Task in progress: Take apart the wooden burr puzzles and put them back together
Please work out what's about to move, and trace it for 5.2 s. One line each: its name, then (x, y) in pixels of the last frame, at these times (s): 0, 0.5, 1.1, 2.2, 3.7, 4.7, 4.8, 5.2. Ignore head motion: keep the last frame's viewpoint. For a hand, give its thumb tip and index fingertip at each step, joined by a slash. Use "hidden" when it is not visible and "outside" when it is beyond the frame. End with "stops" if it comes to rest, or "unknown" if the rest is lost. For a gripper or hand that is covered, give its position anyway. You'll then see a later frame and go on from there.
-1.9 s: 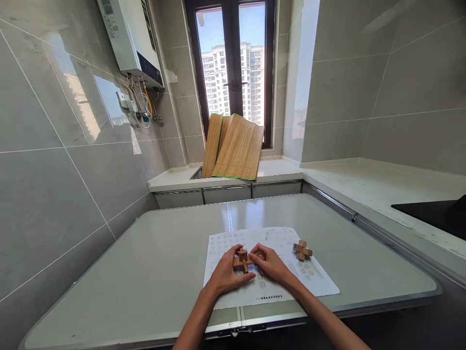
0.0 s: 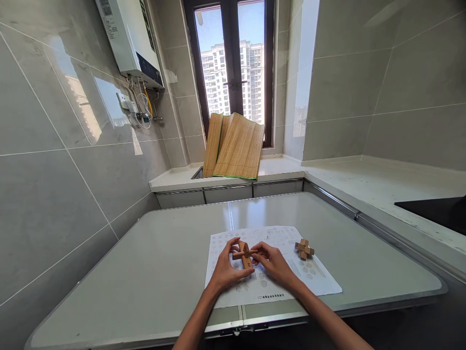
flat wooden cross puzzle: (245, 255) (244, 254) (247, 259) (246, 256) (244, 248) (252, 238) (252, 238) (250, 241)
left hand: (251, 271)/(242, 239) (251, 268)/(238, 237) (252, 270)/(246, 243) (254, 272)/(241, 243) (250, 262)/(243, 236) (234, 242)/(235, 239) (229, 241)/(229, 240) (221, 247)/(223, 244)
right hand: (253, 254)/(251, 252) (253, 257)/(251, 256) (255, 264)/(245, 248) (255, 252)/(251, 252) (257, 251)/(263, 264) (264, 240)/(266, 251) (264, 239)/(266, 251) (260, 242)/(263, 254)

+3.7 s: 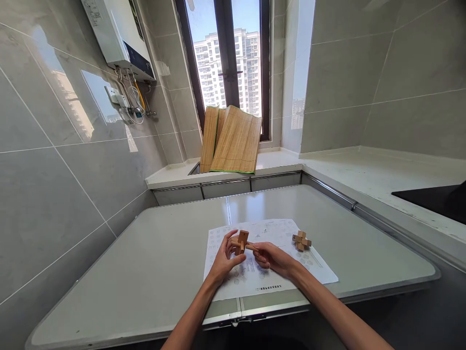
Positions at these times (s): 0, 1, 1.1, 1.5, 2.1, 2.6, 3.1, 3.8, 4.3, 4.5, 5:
flat wooden cross puzzle: (241, 243) (249, 232) (249, 232) (246, 236) (242, 243) (244, 250) (245, 251) (242, 249) stops
flat slotted wooden piece: hidden (230, 241) (224, 238) (222, 238) (219, 242) (216, 245) (213, 249) stops
left hand: (246, 256)/(240, 231) (230, 237)/(232, 234) (226, 236)/(227, 235) (218, 242)/(221, 239) (214, 242)/(216, 243) (230, 241)/(232, 238) (252, 272)/(244, 236) (248, 265)/(238, 233) stops
right hand: (254, 245)/(260, 257) (260, 233)/(263, 245) (261, 233)/(263, 245) (257, 236)/(260, 247) (253, 241)/(259, 254) (252, 245)/(260, 257) (255, 246)/(264, 256) (257, 245)/(266, 254) (258, 242)/(268, 251) stops

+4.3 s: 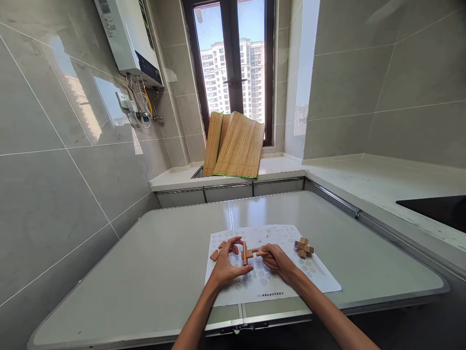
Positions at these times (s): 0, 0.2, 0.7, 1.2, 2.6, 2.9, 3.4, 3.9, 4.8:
left hand: (251, 269)/(242, 238) (250, 269)/(241, 238) (250, 268)/(240, 238) (251, 268)/(240, 239) (233, 240)/(245, 244) (235, 243)/(243, 245) stops
right hand: (261, 247)/(271, 256) (261, 247)/(271, 257) (260, 246)/(269, 258) (261, 245)/(268, 255) (261, 245)/(269, 256) (257, 247)/(262, 260) (255, 246)/(259, 257) (256, 245)/(257, 255) (257, 245)/(261, 256)

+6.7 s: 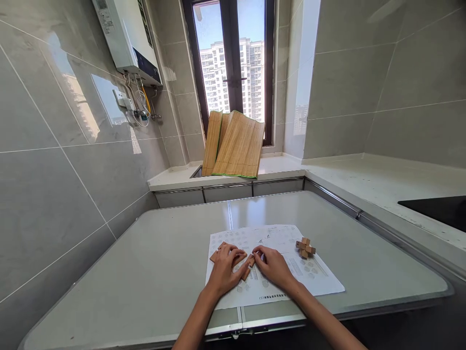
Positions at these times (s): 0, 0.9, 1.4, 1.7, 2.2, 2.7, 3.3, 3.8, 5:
flat slotted wooden piece: (215, 257) (206, 251) stops
flat notched wooden piece: (248, 267) (229, 246) (225, 250) stops
chunky wooden burr puzzle: (305, 248) (305, 248) (305, 248) (302, 247) (303, 249) (300, 248) (241, 256) (245, 262) (245, 263)
left hand: (246, 263)/(246, 255) (229, 253)/(235, 244) (241, 265)/(248, 265) (240, 266)/(247, 266) (239, 265)/(245, 266) (240, 267)/(247, 268) (248, 263)/(247, 251) (251, 279)/(250, 253) (253, 281)/(250, 252)
right hand: (256, 254)/(252, 256) (257, 260)/(251, 261) (261, 258)/(256, 260) (303, 253)/(305, 250) (309, 250)/(317, 250) (307, 250)/(309, 252) (250, 260)/(250, 259) (250, 269)/(248, 278) (251, 268)/(253, 266)

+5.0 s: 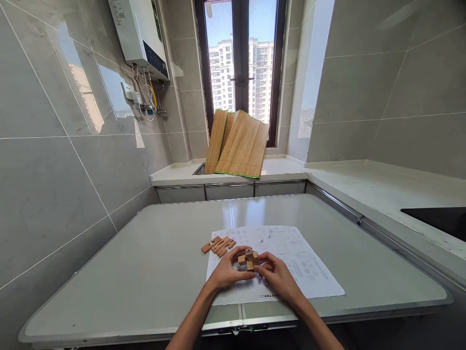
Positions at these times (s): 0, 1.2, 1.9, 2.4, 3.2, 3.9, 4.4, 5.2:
chunky wooden burr puzzle: (248, 260) (250, 254) (250, 254) (249, 256) (244, 259) (245, 265) (242, 263) (236, 256)
left hand: (255, 278)/(253, 250) (250, 270)/(246, 253) (246, 256)/(249, 254) (244, 254)/(247, 253) (234, 254)/(230, 260) (247, 271)/(244, 259) (244, 267)/(250, 259) (238, 260)/(239, 248)
right hand: (254, 265)/(255, 264) (259, 257)/(256, 251) (258, 258)/(257, 254) (257, 261)/(252, 263) (258, 263)/(260, 265) (255, 265)/(256, 268) (252, 270)/(247, 267) (254, 269)/(250, 270)

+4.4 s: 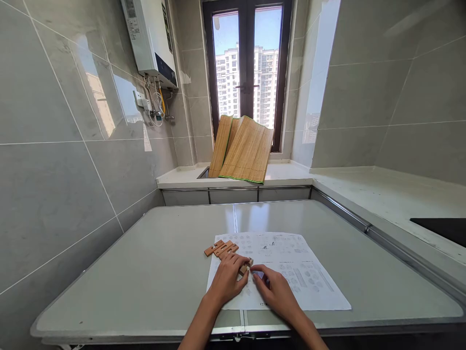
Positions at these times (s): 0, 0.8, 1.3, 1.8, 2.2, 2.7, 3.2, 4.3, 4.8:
chunky wooden burr puzzle: (245, 267) (239, 261) (236, 264) (229, 264) stops
left hand: (248, 272)/(254, 264) (241, 265)/(243, 252) (234, 274)/(239, 253) (212, 276)/(208, 285) (213, 278)/(209, 287) (213, 278)/(209, 287) (214, 279)/(209, 288) (228, 243)/(222, 239) (225, 242)/(221, 236)
right hand: (255, 275)/(251, 272) (258, 274)/(253, 275) (286, 276)/(282, 271) (296, 275)/(294, 278) (299, 274)/(299, 282) (302, 275)/(304, 288) (300, 274)/(302, 286) stops

